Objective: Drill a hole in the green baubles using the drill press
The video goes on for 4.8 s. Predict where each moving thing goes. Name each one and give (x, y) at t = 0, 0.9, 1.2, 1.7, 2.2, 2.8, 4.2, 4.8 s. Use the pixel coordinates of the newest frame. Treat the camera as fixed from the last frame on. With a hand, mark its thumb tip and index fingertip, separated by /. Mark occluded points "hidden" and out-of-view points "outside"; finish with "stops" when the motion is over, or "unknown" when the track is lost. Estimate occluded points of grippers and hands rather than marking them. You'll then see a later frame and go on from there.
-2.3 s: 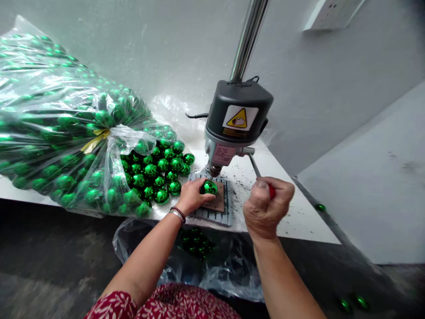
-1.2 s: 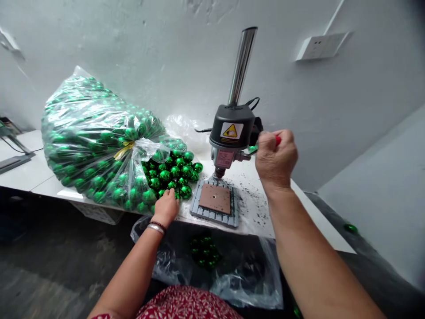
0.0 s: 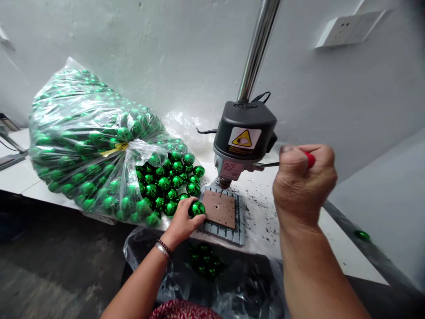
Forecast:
drill press lever with red knob: (307, 159) (308, 160) (308, 159) (309, 160) (310, 163) (296, 192) (312, 153) (312, 155)
shiny green bauble: (197, 210) (208, 199) (212, 198) (219, 202) (219, 201) (218, 201) (211, 227) (207, 275)
left hand: (202, 216)/(197, 200) (213, 202)/(210, 194) (216, 204)/(211, 190) (223, 211)/(221, 192) (225, 210)/(221, 193) (225, 210)/(220, 194) (194, 215)/(194, 201) (193, 206)/(190, 190)
right hand: (287, 148)/(289, 155) (292, 146)/(289, 155) (293, 146)/(289, 156) (290, 147)/(289, 156) (290, 151)/(290, 159) (279, 179)/(281, 184) (289, 144)/(291, 153) (289, 145)/(291, 153)

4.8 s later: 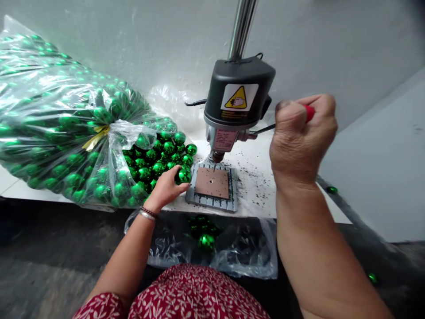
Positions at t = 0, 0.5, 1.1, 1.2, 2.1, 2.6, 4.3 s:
drill press lever with red knob: (308, 113) (306, 114) (307, 118) (308, 118) (305, 85) (306, 77) (308, 84)
shiny green bauble: (184, 175) (198, 177) (205, 172) (207, 173) (206, 174) (212, 178) (214, 177)
left hand: (188, 185)/(183, 170) (197, 173)/(199, 172) (210, 176)/(202, 165) (212, 177)/(203, 165) (213, 177)/(207, 167) (215, 186)/(213, 169) (217, 186)/(214, 169)
right hand: (284, 104)/(285, 114) (281, 103)/(285, 115) (291, 100)/(285, 117) (293, 99)/(287, 116) (289, 72)/(295, 96) (287, 67)/(292, 91) (287, 73)/(286, 92)

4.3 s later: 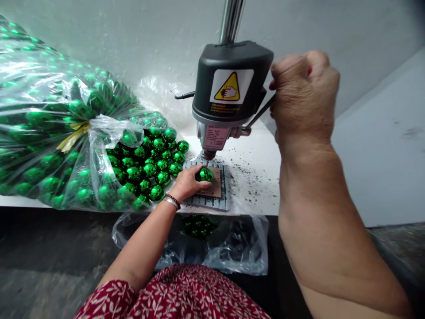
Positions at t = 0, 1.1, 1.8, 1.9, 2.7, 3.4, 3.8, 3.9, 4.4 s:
drill press lever with red knob: (305, 73) (285, 154) (297, 130) (306, 101) (308, 85) stops
shiny green bauble: (156, 192) (156, 192) (156, 192) (156, 192) (158, 194) (178, 186) (191, 175) (194, 174) (200, 175)
left hand: (209, 184)/(205, 166) (209, 185)/(205, 166) (209, 185)/(206, 168) (209, 186)/(206, 169) (158, 201)/(160, 186) (171, 178)/(175, 173) (194, 176)/(188, 166) (199, 176)/(191, 164) (204, 182)/(202, 165)
right hand: (283, 60)/(281, 82) (265, 143)/(267, 146) (281, 119)/(277, 127) (281, 96)/(280, 111) (285, 75)/(289, 93) (282, 73)/(291, 92) (280, 74)/(292, 94) (278, 74)/(292, 91) (275, 76)/(293, 93)

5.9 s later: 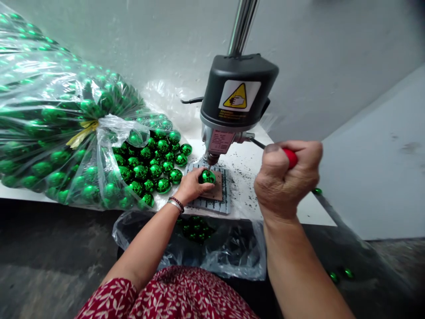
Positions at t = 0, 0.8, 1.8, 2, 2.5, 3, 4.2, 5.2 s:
drill press lever with red knob: (290, 159) (311, 101) (310, 108) (312, 108) (309, 110) (309, 111) (297, 145) (271, 177)
shiny green bauble: (163, 185) (163, 185) (168, 184) (174, 180) (182, 180) (203, 176) (208, 177) (208, 178)
left hand: (213, 186)/(208, 168) (210, 193)/(207, 174) (170, 191)/(169, 177) (177, 180)/(173, 170) (183, 178)/(180, 179) (209, 177)/(207, 173) (213, 184)/(207, 169) (213, 185)/(208, 171)
right hand: (272, 147)/(273, 150) (289, 92)/(289, 106) (287, 90)/(284, 110) (290, 85)/(286, 110) (286, 97)/(287, 112) (285, 99)/(292, 113) (273, 135)/(278, 139) (257, 170)/(259, 169)

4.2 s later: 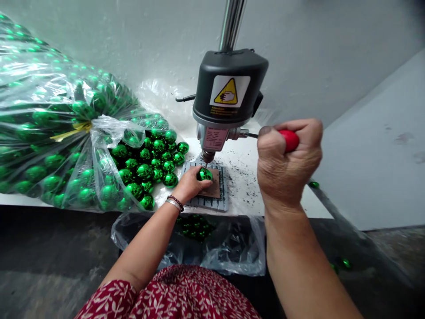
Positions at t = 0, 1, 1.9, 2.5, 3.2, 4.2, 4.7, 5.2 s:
drill press lever with red knob: (288, 140) (265, 173) (300, 96) (301, 100) (299, 110) stops
shiny green bauble: (205, 175) (205, 177) (193, 203) (182, 207) (192, 223) (193, 221) hidden hidden
left hand: (210, 182)/(204, 167) (210, 183)/(205, 169) (199, 216)/(194, 190) (177, 198)/(187, 204) (200, 232)/(195, 208) (187, 211)/(193, 204) (167, 186)/(170, 170) (177, 178)/(180, 175)
right hand: (265, 131)/(271, 134) (251, 166)/(253, 165) (280, 80)/(281, 101) (282, 79)/(276, 104) (285, 88)/(276, 112) (280, 91)/(273, 112) (285, 99)/(273, 111) (284, 98)/(274, 110)

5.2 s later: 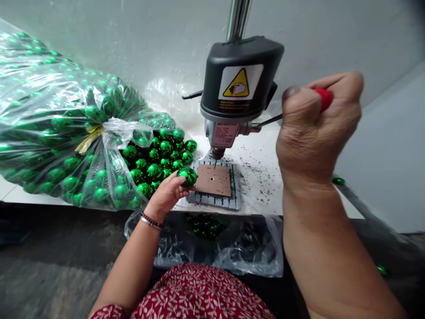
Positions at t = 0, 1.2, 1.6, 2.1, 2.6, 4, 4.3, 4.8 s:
drill press lever with red knob: (323, 98) (321, 98) (321, 100) (305, 140) (291, 159) (322, 90) (320, 93) (322, 99)
shiny green bauble: (187, 177) (212, 172) (214, 174) (214, 174) (214, 174) (205, 202) (202, 216) hidden
left hand: (186, 177)/(189, 174) (219, 179)/(212, 165) (220, 182)/(214, 165) (220, 182)/(214, 165) (220, 182)/(214, 165) (213, 215)/(203, 191) (211, 228)/(203, 201) (205, 220)/(199, 198)
right hand: (303, 84)/(290, 100) (301, 84)/(302, 99) (291, 90)/(298, 102) (282, 131)/(286, 135) (275, 151)/(273, 151) (298, 81)/(298, 96) (297, 84)/(296, 97) (299, 88)/(293, 102)

